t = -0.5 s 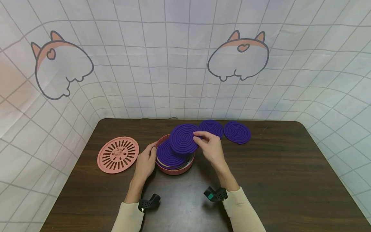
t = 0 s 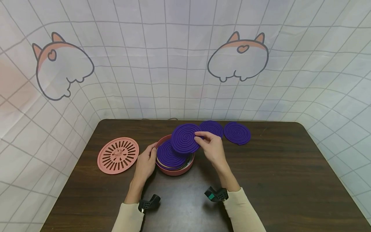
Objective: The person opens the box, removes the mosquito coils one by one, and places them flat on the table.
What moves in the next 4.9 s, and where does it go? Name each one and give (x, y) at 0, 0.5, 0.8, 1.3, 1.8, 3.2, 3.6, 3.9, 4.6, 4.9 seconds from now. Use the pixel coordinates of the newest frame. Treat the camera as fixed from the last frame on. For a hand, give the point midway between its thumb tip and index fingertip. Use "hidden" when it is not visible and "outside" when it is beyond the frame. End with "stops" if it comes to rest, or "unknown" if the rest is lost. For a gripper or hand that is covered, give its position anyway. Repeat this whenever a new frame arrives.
purple mosquito coil: (187, 139) (189, 137) (191, 135) (195, 133) (197, 132) (211, 131) (215, 130) (219, 129) (228, 127) (232, 127)
right hand: (194, 135) (196, 134) (199, 132) (203, 131) (205, 130) (217, 129) (221, 128) (225, 127) (234, 126) (237, 126)

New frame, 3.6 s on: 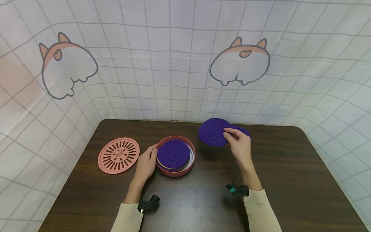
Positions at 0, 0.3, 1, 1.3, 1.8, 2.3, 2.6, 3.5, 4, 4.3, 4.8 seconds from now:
purple mosquito coil: (216, 132) (221, 131) (229, 130) (233, 130) (239, 130) (243, 131) (246, 130) (258, 132) (263, 133) (266, 135) (266, 137)
right hand: (222, 130) (226, 130) (235, 129) (238, 129) (243, 130) (247, 131) (250, 131) (261, 133) (266, 134) (268, 136) (268, 138)

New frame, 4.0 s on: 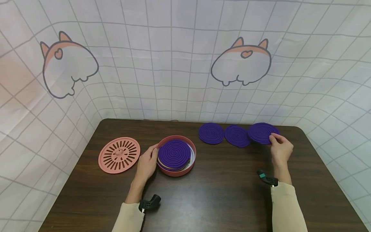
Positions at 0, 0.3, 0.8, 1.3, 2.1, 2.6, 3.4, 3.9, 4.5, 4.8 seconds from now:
right hand: (266, 134) (269, 136) (269, 138) (268, 138) (266, 140) (267, 140) (270, 133) (264, 131) (258, 128) (253, 127)

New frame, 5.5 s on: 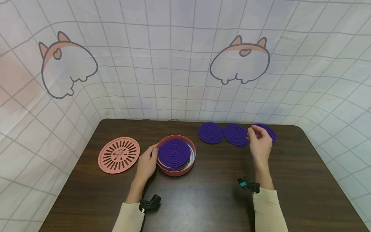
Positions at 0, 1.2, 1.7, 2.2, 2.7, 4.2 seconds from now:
right hand: (247, 126) (240, 127) (238, 128) (235, 129) (226, 131) (197, 140)

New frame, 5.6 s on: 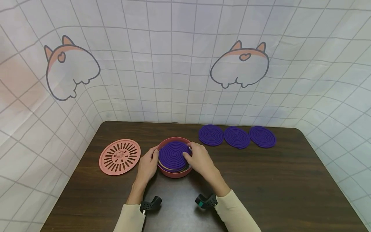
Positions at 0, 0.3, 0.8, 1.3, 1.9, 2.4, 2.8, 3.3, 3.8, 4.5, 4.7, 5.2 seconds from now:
purple mosquito coil: (175, 155) (175, 155) (174, 156) (174, 155) (174, 155) (174, 155) (173, 155) (174, 155) (176, 152) (178, 150) (180, 149) (181, 147)
right hand: (185, 148) (184, 149) (183, 148) (183, 147) (182, 148) (181, 149) (180, 150) (181, 149) (184, 147) (187, 145) (188, 144) (191, 143)

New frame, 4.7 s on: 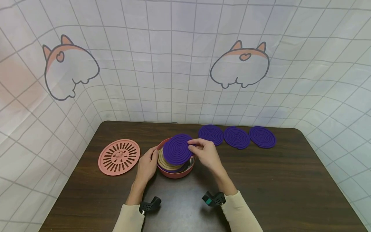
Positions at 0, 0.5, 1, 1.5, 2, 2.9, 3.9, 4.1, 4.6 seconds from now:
purple mosquito coil: (179, 150) (181, 148) (182, 147) (184, 146) (186, 144) (191, 142) (210, 143) (212, 144) (213, 149)
right hand: (188, 145) (190, 143) (192, 142) (193, 142) (194, 140) (201, 139) (219, 141) (220, 142) (221, 145)

